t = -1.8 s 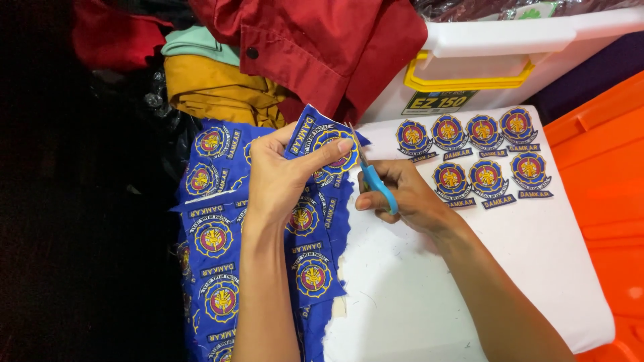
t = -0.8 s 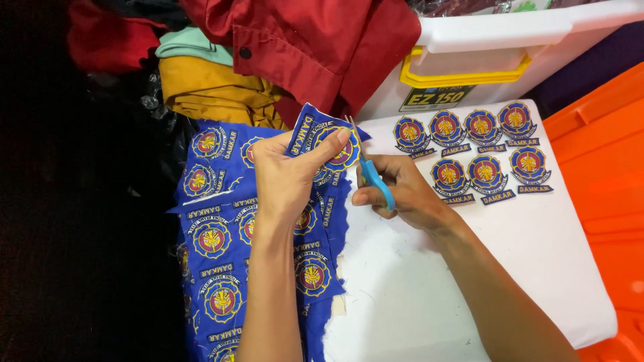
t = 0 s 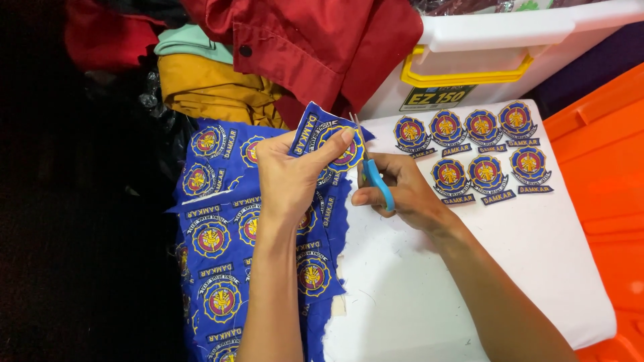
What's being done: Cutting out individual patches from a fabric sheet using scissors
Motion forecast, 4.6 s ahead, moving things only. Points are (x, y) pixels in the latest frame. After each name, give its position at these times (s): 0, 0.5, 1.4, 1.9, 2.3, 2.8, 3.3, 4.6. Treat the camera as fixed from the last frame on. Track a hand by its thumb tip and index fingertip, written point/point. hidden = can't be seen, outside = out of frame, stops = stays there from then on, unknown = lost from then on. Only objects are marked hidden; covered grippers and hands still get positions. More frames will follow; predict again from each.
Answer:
blue DAMKAR patch with untrimmed fabric border: (328, 138) (330, 136) (336, 131) (331, 137) (331, 140) (320, 136) (317, 118) (320, 125)
left hand: (353, 130)/(340, 146) (355, 128)/(341, 144) (354, 123)/(346, 135) (348, 129)/(332, 156) (350, 132)/(335, 158) (341, 130)/(339, 136) (329, 137)/(313, 115) (333, 142)/(326, 127)
right hand: (352, 196)/(365, 190) (352, 190)/(365, 188) (353, 182)/(367, 183) (350, 185)/(363, 181) (353, 188)/(370, 186) (357, 186)/(362, 178) (349, 195)/(364, 188) (355, 204)/(367, 193)

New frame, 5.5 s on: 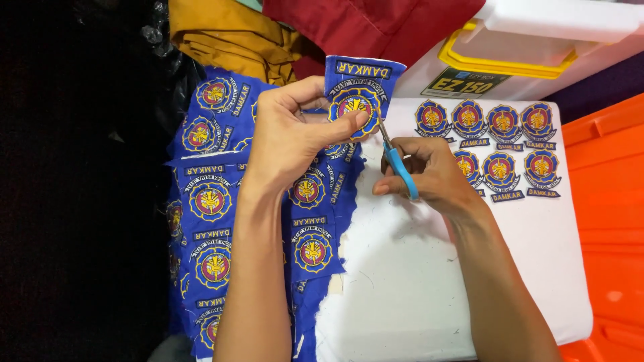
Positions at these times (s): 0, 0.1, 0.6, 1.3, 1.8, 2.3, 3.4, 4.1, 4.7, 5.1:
blue-handled scissors: (392, 156) (392, 156) (391, 159) (391, 156) (390, 155) (391, 151) (396, 146) (399, 144) (404, 140) (402, 139)
blue DAMKAR patch with untrimmed fabric border: (358, 98) (358, 99) (357, 99) (356, 99) (357, 96) (360, 96) (370, 90) (374, 86) (383, 84) (381, 84)
left hand: (370, 118)/(363, 93) (369, 119)/(361, 98) (368, 120)/(360, 102) (368, 117)/(359, 100) (369, 117)/(361, 93) (374, 114)/(370, 89) (396, 103)/(384, 97) (393, 104)/(382, 93) (411, 104)/(398, 90) (407, 103)/(395, 91)
right hand: (372, 189)/(389, 178) (371, 191)/(390, 179) (373, 193)/(387, 179) (371, 190)/(389, 181) (373, 188)/(387, 180) (373, 185)/(385, 175) (375, 181)/(388, 174) (377, 176)/(388, 169) stops

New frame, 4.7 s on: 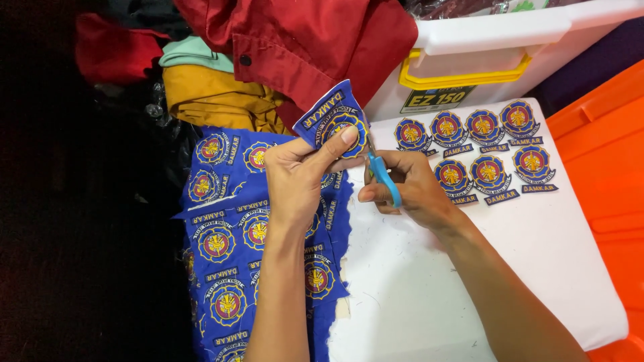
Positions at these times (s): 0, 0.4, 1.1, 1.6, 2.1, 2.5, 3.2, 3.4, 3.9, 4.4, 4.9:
blue-handled scissors: (375, 163) (374, 162) (373, 162) (373, 163) (373, 169) (373, 169) (373, 177) stops
blue DAMKAR patch with untrimmed fabric border: (335, 122) (333, 122) (334, 123) (333, 125) (330, 131) (327, 133) (325, 142) stops
left hand: (361, 135)/(351, 123) (358, 134)/(349, 124) (358, 135)/(349, 125) (353, 136)/(345, 125) (350, 144)/(341, 138) (344, 147)/(335, 148) (342, 156)/(331, 160) (343, 156)/(333, 155) (338, 159)/(330, 150) (342, 156)/(336, 148) (344, 154)/(335, 145)
right hand: (359, 195)/(373, 189) (358, 196)/(377, 193) (356, 193)/(375, 191) (356, 195)/(375, 193) (357, 200)/(379, 195) (357, 203)/(380, 197) (362, 211)/(381, 201) (362, 210)/(380, 202) stops

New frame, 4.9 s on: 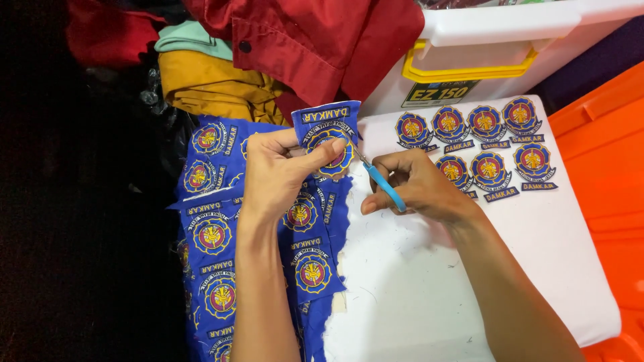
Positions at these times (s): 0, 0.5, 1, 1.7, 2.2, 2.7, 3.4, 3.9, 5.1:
blue DAMKAR patch with untrimmed fabric border: (327, 137) (334, 132) (334, 134) (334, 137) (338, 135) (338, 136) (337, 136) (341, 131) (346, 126)
left hand: (344, 147)/(335, 137) (351, 140)/(344, 128) (345, 145)/(339, 136) (351, 137)/(340, 142) (357, 133)/(346, 138) (358, 133)/(344, 141) (359, 133)/(345, 139) (355, 130)/(343, 142) (360, 127)/(351, 132)
right hand: (361, 208)/(383, 201) (361, 205)/(374, 196) (361, 204)/(368, 195) (359, 203)/(364, 193) (364, 204)/(367, 192) (361, 202)/(361, 186) (358, 201)/(364, 190) (357, 195)/(364, 185) (351, 187)/(370, 185)

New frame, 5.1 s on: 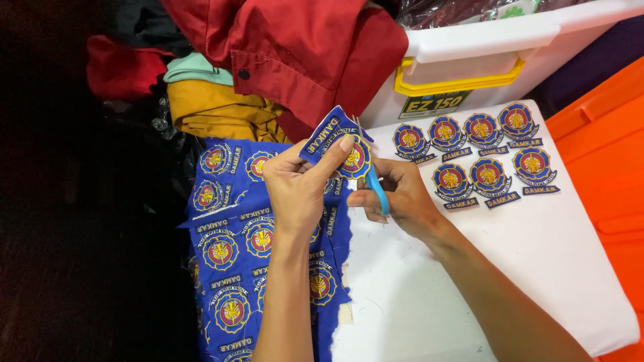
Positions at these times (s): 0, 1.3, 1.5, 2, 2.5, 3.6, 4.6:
blue DAMKAR patch with untrimmed fabric border: (339, 143) (340, 145) (341, 145) (344, 148) (342, 150) (330, 157) (327, 159)
left hand: (352, 143)/(344, 148) (355, 140)/(350, 154) (354, 141)/(348, 149) (359, 144)/(353, 148) (354, 147)/(349, 154) (342, 153)/(334, 159) (340, 160)/(331, 162)
right hand: (348, 199)/(367, 197) (347, 197)/(365, 195) (347, 198)/(364, 194) (349, 201)/(365, 192) (350, 203)/(364, 193) (346, 213)/(365, 201) (347, 214)/(368, 204)

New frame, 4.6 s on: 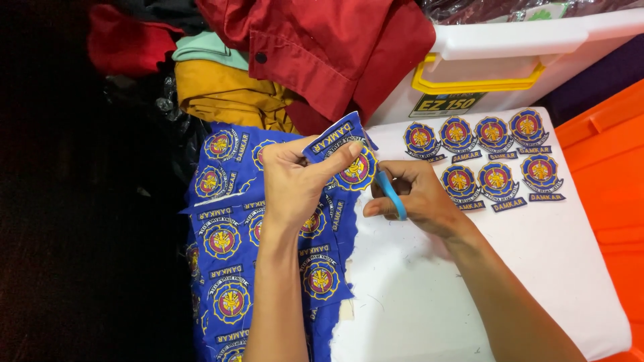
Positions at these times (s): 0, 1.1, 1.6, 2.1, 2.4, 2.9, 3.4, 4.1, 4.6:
blue-handled scissors: (380, 177) (378, 176) (380, 175) (404, 176) (391, 180) (385, 185) stops
blue DAMKAR patch with untrimmed fabric border: (345, 151) (340, 153) (340, 143) (326, 143) (332, 144) (344, 150) stops
left hand: (358, 153)/(349, 155) (357, 155)/(347, 150) (362, 141)/(350, 135) (342, 135)/(337, 130) (348, 138)/(338, 137) (357, 146)/(346, 148) (356, 145)/(344, 149) (355, 144)/(344, 147) (356, 143)/(346, 144)
right hand: (359, 209)/(380, 200) (361, 210)/(383, 200) (360, 208)/(381, 201) (384, 216)/(398, 200) (377, 219)/(392, 203) (369, 226)/(386, 209) stops

